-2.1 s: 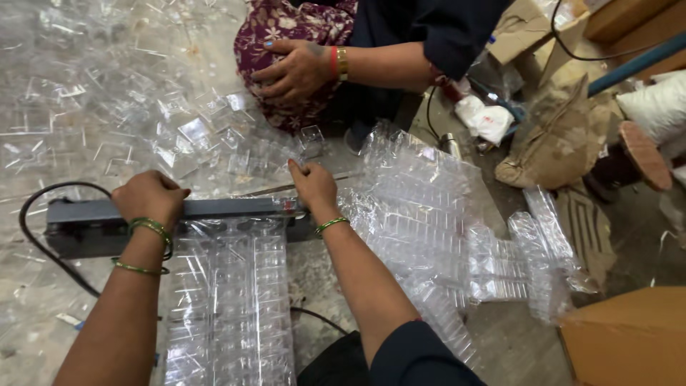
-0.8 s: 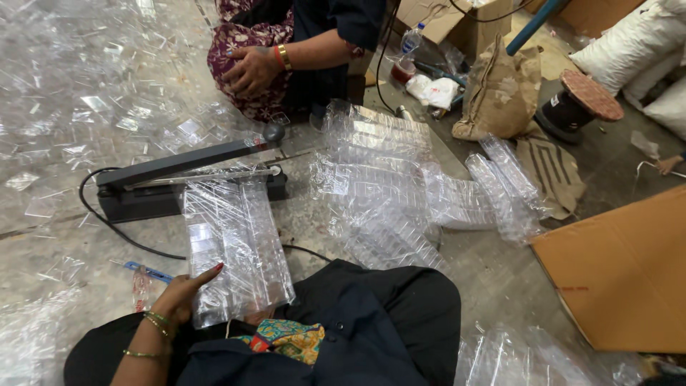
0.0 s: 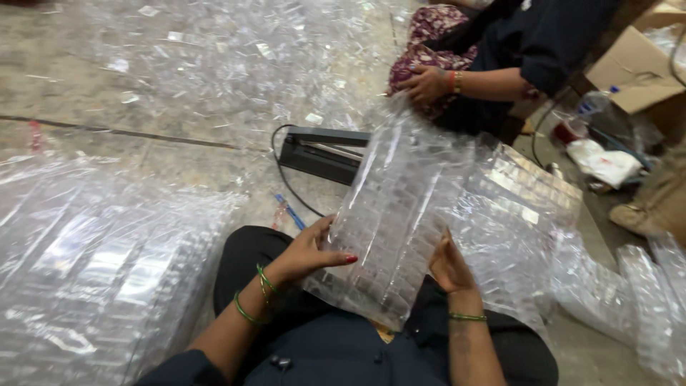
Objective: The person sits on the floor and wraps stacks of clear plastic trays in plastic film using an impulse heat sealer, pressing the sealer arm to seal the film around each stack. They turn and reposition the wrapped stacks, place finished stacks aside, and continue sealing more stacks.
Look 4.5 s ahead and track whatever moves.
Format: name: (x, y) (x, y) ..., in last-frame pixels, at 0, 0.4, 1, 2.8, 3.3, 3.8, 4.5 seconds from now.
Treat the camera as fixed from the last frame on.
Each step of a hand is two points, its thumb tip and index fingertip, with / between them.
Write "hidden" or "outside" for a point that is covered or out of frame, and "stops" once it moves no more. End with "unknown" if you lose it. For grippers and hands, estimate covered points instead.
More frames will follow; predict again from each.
film-wrapped pack of clear trays: (391, 220) (347, 193) (141, 293) outside outside outside hidden
film-wrapped pack of clear trays: (502, 238) (502, 238) (502, 238) (502, 238) (502, 238) (502, 238) (510, 215)
left hand: (350, 260)/(353, 220) (273, 253)/(269, 197) (47, 324)/(37, 289) outside unknown
right hand: (450, 238)/(437, 216) (368, 249)/(375, 208) (198, 282)/(238, 276) (63, 248)/(53, 190) (315, 214)/(315, 199) (443, 230)/(465, 212) (525, 183)/(518, 180)

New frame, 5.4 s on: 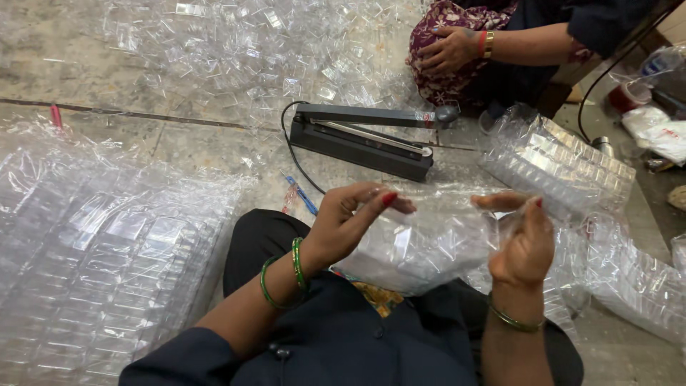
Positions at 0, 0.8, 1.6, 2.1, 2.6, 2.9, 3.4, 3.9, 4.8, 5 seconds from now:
film-wrapped pack of clear trays: (423, 241) (417, 237) (422, 221) (454, 197) (449, 205) (404, 197) (363, 198) stops
left hand: (392, 201)/(406, 195) (384, 196)/(401, 196) (409, 178)/(411, 176) (455, 78)/(444, 75) (453, 127)/(447, 117) (400, 126)/(390, 121) (355, 114)/(340, 111) (352, 108)/(344, 106) (350, 125)/(341, 122) (353, 121)/(343, 118)
right hand: (542, 197)/(510, 190) (517, 234)/(522, 220) (413, 270)/(428, 222) (461, 260)/(458, 253) (465, 257)/(460, 254) (426, 247)/(421, 242) (389, 240)/(381, 241) (442, 90)/(442, 110) (430, 127)/(432, 146) (428, 124)/(435, 143)

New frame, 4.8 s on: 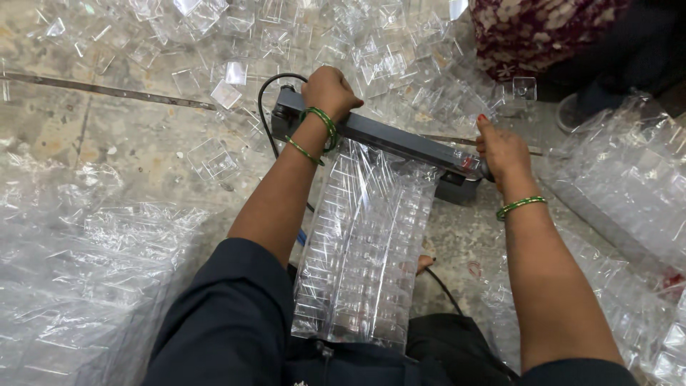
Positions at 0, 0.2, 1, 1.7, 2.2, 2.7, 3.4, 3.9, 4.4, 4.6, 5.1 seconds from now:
film-wrapped pack of clear trays: (362, 249) (362, 249) (385, 243) outside (80, 343) stops
film-wrapped pack of clear trays: (561, 348) (561, 348) (561, 348) (561, 348) (561, 348) (561, 348) (561, 348) (561, 348) (561, 348) (560, 334) outside
left hand: (361, 105)/(348, 100) (366, 102)/(350, 96) (375, 257)/(345, 216) outside outside outside (330, 379)/(306, 339) (325, 297)/(312, 263) (323, 290)/(315, 266) (329, 289)/(322, 268) (439, 381)/(428, 298)
right hand: (480, 117)/(476, 140) (478, 114)/(481, 137) (560, 238)/(539, 228) (465, 242)/(471, 228) (458, 252)/(469, 234) outside/(473, 349) unknown

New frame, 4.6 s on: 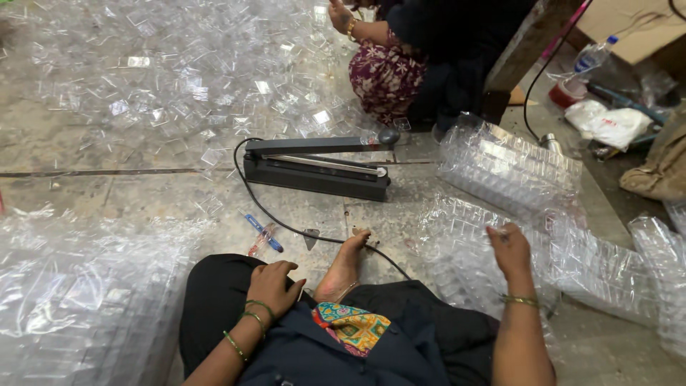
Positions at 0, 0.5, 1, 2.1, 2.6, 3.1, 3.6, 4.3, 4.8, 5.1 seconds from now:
film-wrapped pack of clear trays: (477, 268) (484, 262) (327, 307) (392, 214) (409, 216) (371, 232) (329, 225) stops
left hand: (302, 282)/(294, 268) (375, 278)/(352, 222) (335, 249)/(332, 240) (366, 99)/(364, 104) (406, 126)/(402, 126) (346, 151)/(337, 148) (308, 141)/(297, 141) (304, 139)/(300, 140) (310, 149)/(308, 149) (311, 150)/(307, 149)
right hand: (487, 224)/(498, 228) (626, 239)/(618, 255) (482, 240)/(491, 258) (416, 280)/(423, 262) (444, 274)/(441, 271) (408, 281)/(403, 278) (359, 266)/(356, 260) (397, 101)/(398, 117) (388, 146)/(391, 156) (384, 146)/(388, 157)

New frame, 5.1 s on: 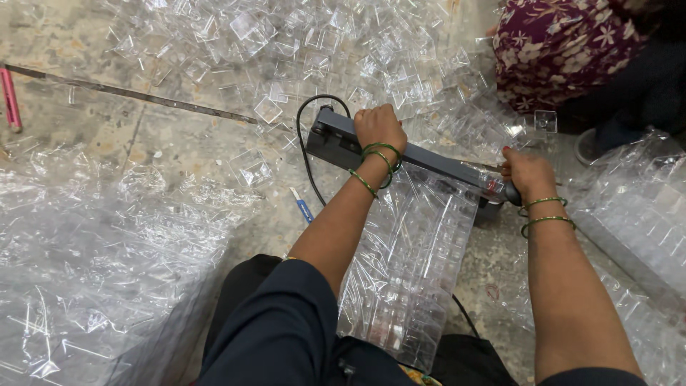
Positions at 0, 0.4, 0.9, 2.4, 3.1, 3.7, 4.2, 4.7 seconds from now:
black impulse heat sealer: (407, 163) (408, 164) (410, 165) (408, 183) stops
film-wrapped pack of clear trays: (405, 268) (405, 268) (405, 268) (397, 334) outside outside outside outside
left hand: (396, 121)/(392, 119) (395, 121)/(391, 119) (405, 120)/(396, 110) (305, 370)/(296, 285) outside outside outside (225, 324)/(229, 310)
right hand: (502, 144)/(498, 157) (504, 143)/(501, 157) (525, 129)/(526, 149) (416, 351)/(429, 299) outside/(249, 363) outside (247, 326)/(242, 318) (408, 281)/(397, 280)

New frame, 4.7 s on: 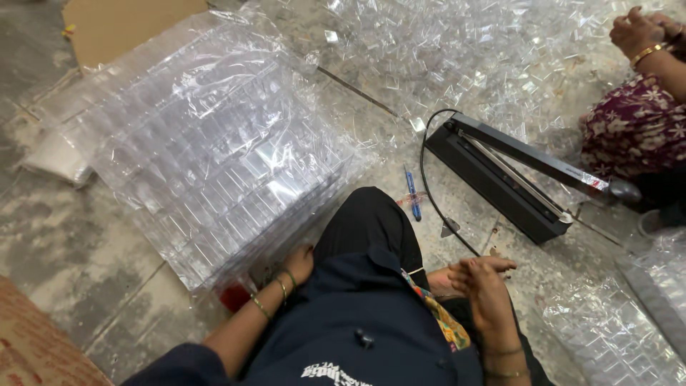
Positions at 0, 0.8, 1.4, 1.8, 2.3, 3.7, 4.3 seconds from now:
film-wrapped pack of clear trays: (161, 91) (151, 84) (161, 62) (158, 51) (171, 37) hidden hidden
film-wrapped pack of clear trays: (611, 343) (611, 343) (611, 343) (611, 343) (611, 343) (611, 343) (642, 362)
large stack of wrapped tray packs: (209, 155) (203, 156) (196, 145) (187, 131) (182, 119) (247, 141) (247, 141)
left hand: (316, 244)/(318, 239) (315, 223)/(320, 220) (297, 225)/(303, 226) (276, 224)/(285, 223) (261, 218)/(271, 220) (336, 210)/(335, 199) (383, 218)/(378, 198)
right hand: (475, 263)/(464, 263) (486, 282)/(477, 281) (480, 284)/(473, 284) (476, 282)/(469, 283) (476, 286)/(469, 286) (548, 325)/(549, 307) outside

